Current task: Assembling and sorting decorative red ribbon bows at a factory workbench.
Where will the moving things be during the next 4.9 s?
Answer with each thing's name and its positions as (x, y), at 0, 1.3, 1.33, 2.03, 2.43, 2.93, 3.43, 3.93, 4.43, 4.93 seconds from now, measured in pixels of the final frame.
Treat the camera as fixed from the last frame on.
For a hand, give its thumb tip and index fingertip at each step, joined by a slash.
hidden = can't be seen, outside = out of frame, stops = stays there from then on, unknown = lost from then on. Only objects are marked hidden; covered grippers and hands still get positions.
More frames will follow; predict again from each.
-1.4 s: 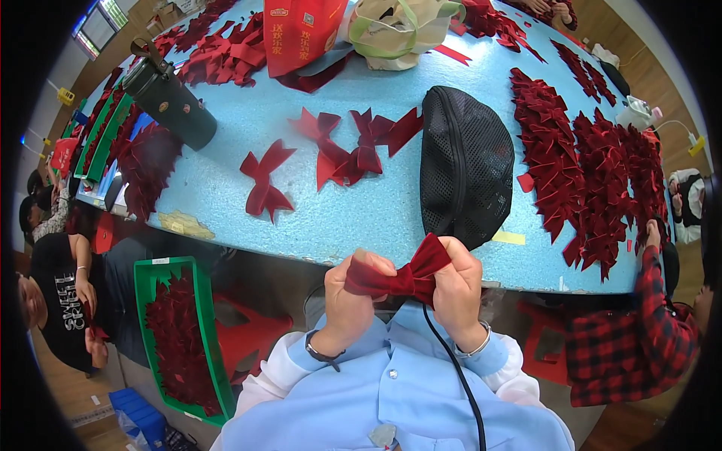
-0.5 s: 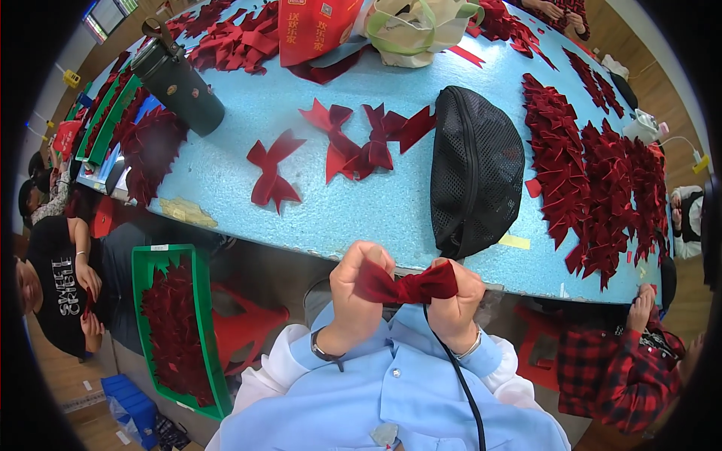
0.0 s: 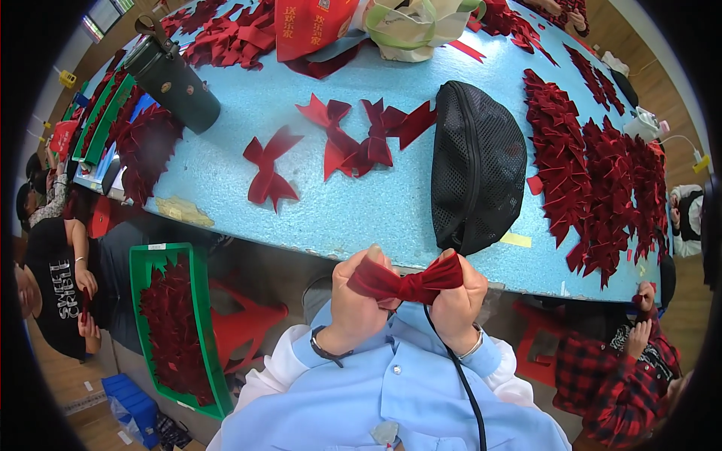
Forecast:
dark red velvet ribbon bow: (405, 286) (392, 310) (392, 311) (396, 303) (404, 302) (372, 326) (352, 312) (346, 317) (343, 309) (345, 293)
left hand: (373, 246)/(370, 282) (354, 274)/(362, 300) (353, 274)/(361, 300) (359, 267)/(366, 295) (380, 302)/(375, 290) (338, 337)/(342, 301) (341, 327)/(338, 328) (339, 336)/(335, 340) (337, 309)/(343, 328) (334, 293)/(341, 311)
right hand: (441, 261)/(434, 275) (424, 282)/(420, 295) (424, 283)/(420, 295) (422, 273)/(417, 289) (421, 262)/(424, 286) (379, 286)/(396, 307) (353, 297)/(366, 293) (341, 291)/(349, 291) (342, 280)/(348, 285) (345, 270)/(346, 267)

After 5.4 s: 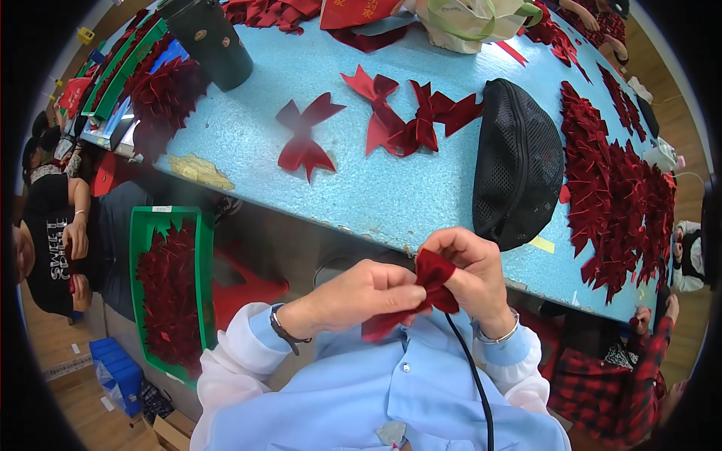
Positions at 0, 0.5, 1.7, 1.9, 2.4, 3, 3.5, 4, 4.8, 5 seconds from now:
dark red velvet ribbon bow: (428, 289) (415, 286) (422, 293) (427, 295) (374, 333) (396, 321) (404, 315) (429, 292) (423, 294) (423, 290)
left hand: (423, 289)/(427, 304) (417, 308)/(427, 297) (416, 317)/(434, 269) (416, 314)/(436, 265) (349, 337)/(396, 314) (388, 312)/(395, 298) (391, 316)/(402, 291) (420, 316)/(430, 279) (430, 309)/(429, 292) (432, 293)/(431, 279)
right hand: (424, 271)/(422, 252) (431, 281)/(430, 254) (444, 290)/(444, 282) (451, 286)/(452, 278) (405, 315)/(403, 303) (410, 304)/(411, 296) (421, 297)/(420, 287) (453, 287)/(449, 264) (443, 275)/(444, 263) (447, 267)/(449, 258)

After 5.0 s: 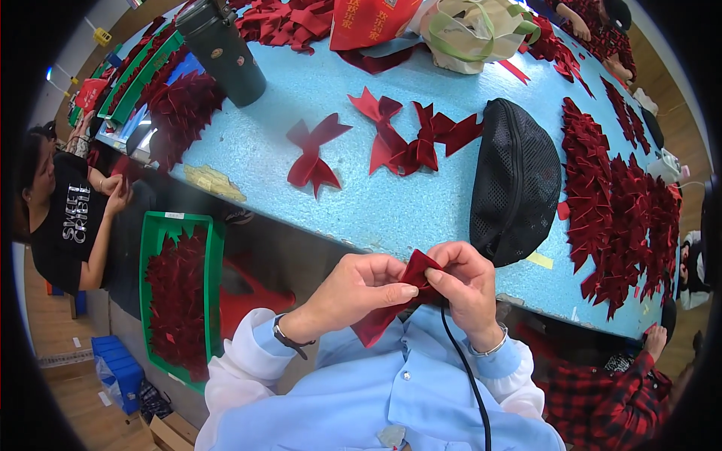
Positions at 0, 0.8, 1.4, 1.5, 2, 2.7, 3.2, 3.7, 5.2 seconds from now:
dark red velvet ribbon bow: (406, 291) (410, 309) (404, 308) (403, 300) (402, 290) (370, 261) (372, 248) (361, 240) (448, 285)
left hand: (412, 293)/(414, 282) (414, 316)/(415, 307) (413, 310)/(411, 305) (413, 308)/(410, 305) (416, 290)/(417, 284) (370, 243)/(374, 232) (385, 255)/(390, 242) (370, 241)/(371, 230) (416, 301)/(410, 289)
right hand: (429, 272)/(431, 264) (423, 269)/(423, 265) (410, 279)/(413, 279) (415, 267)/(417, 268) (416, 257)/(419, 252) (408, 297)/(412, 289) (414, 273)/(409, 274) (422, 263)/(419, 270) (459, 279)/(455, 264)

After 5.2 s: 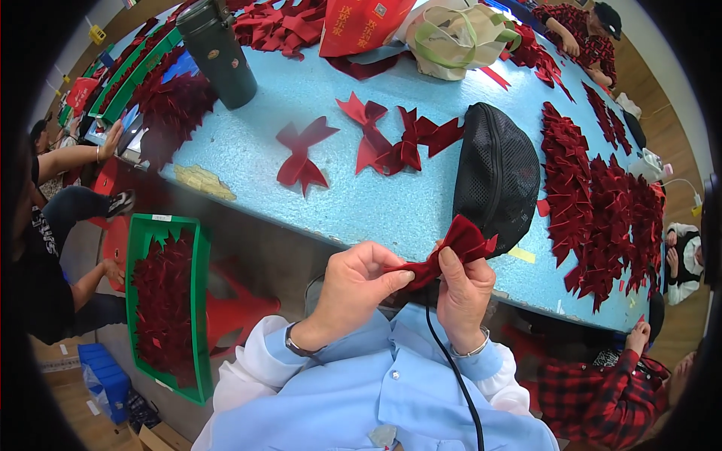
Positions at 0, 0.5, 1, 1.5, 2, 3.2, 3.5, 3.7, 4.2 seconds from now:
dark red velvet ribbon bow: (438, 259) (441, 250) (428, 252) (429, 246) (428, 270) (438, 262) (432, 259) (434, 257) (423, 268)
left hand: (409, 275)/(402, 264) (395, 250)/(386, 237) (407, 254)/(392, 227) (398, 236)/(382, 223) (439, 243)/(442, 223) (431, 228)/(425, 234) (420, 234)/(413, 243) (418, 232)/(413, 243) (423, 230)/(424, 232)
right hand: (448, 254)/(444, 242) (456, 241)/(450, 231) (426, 249)/(424, 238) (416, 249)/(421, 239) (410, 271)/(408, 256) (440, 245)/(420, 246) (439, 239)/(415, 242) (443, 237)/(419, 241) (427, 249)/(405, 256)

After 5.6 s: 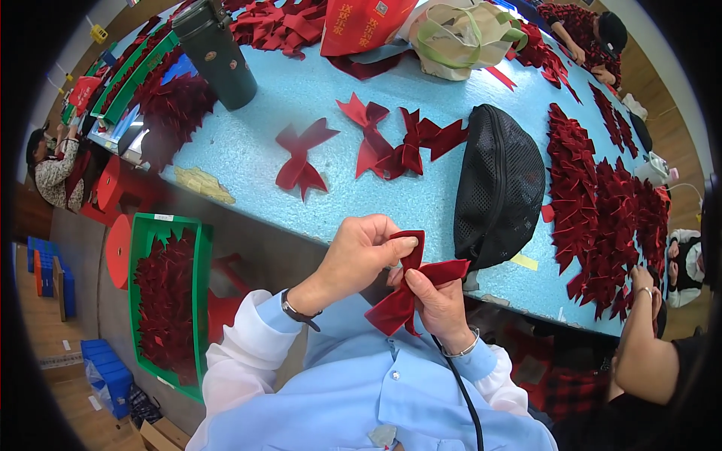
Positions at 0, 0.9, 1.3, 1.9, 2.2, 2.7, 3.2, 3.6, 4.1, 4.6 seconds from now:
dark red velvet ribbon bow: (411, 282) (406, 278) (410, 279) (404, 288) (402, 286) (400, 284) (393, 278) (390, 277) (382, 290) (356, 243)
left hand: (407, 241)/(406, 247) (397, 256)/(389, 265) (405, 267)/(407, 261) (408, 283)/(397, 279) (397, 282)/(391, 275) (403, 280)/(406, 269) (399, 282)/(394, 280) (390, 282)/(387, 280) (389, 291)/(380, 289) (358, 234)/(361, 231)
right hand: (415, 269)/(397, 275) (417, 266)/(410, 261) (414, 266)/(413, 264) (417, 260)/(419, 262) (418, 254)/(414, 256) (417, 251)/(416, 253) (404, 257)/(405, 255) (407, 247)/(401, 249) (399, 252)/(392, 254) (405, 288)/(400, 286)

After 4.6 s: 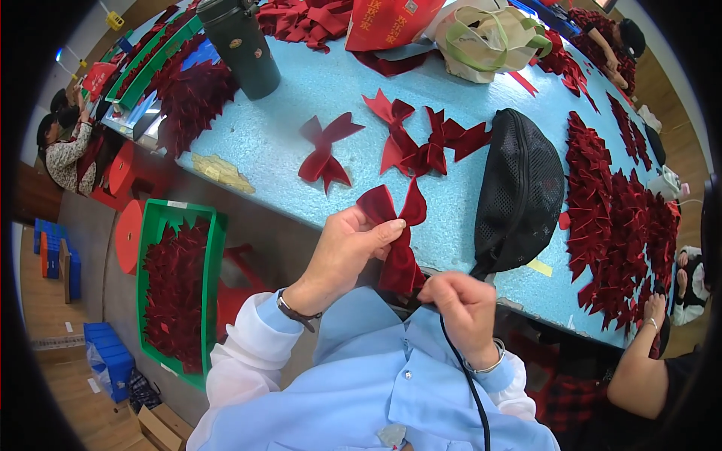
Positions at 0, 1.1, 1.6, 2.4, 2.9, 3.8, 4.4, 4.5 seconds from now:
dark red velvet ribbon bow: (398, 233) (460, 266) (444, 275) (413, 242) (406, 243) (413, 244) (411, 252) (413, 251)
left hand: (402, 224)/(403, 223) (462, 268)/(463, 259) (448, 278)/(448, 272) (416, 246)/(423, 232) (412, 252)/(420, 239) (420, 255)/(427, 239) (417, 259)/(417, 241) (420, 258)/(416, 236)
right hand: (443, 281)/(437, 280) (476, 251)/(478, 241) (461, 236)/(460, 234) (445, 270)/(444, 264) (447, 274)/(455, 260) (454, 253)/(459, 253) (457, 253)/(462, 252) (466, 240)/(463, 240)

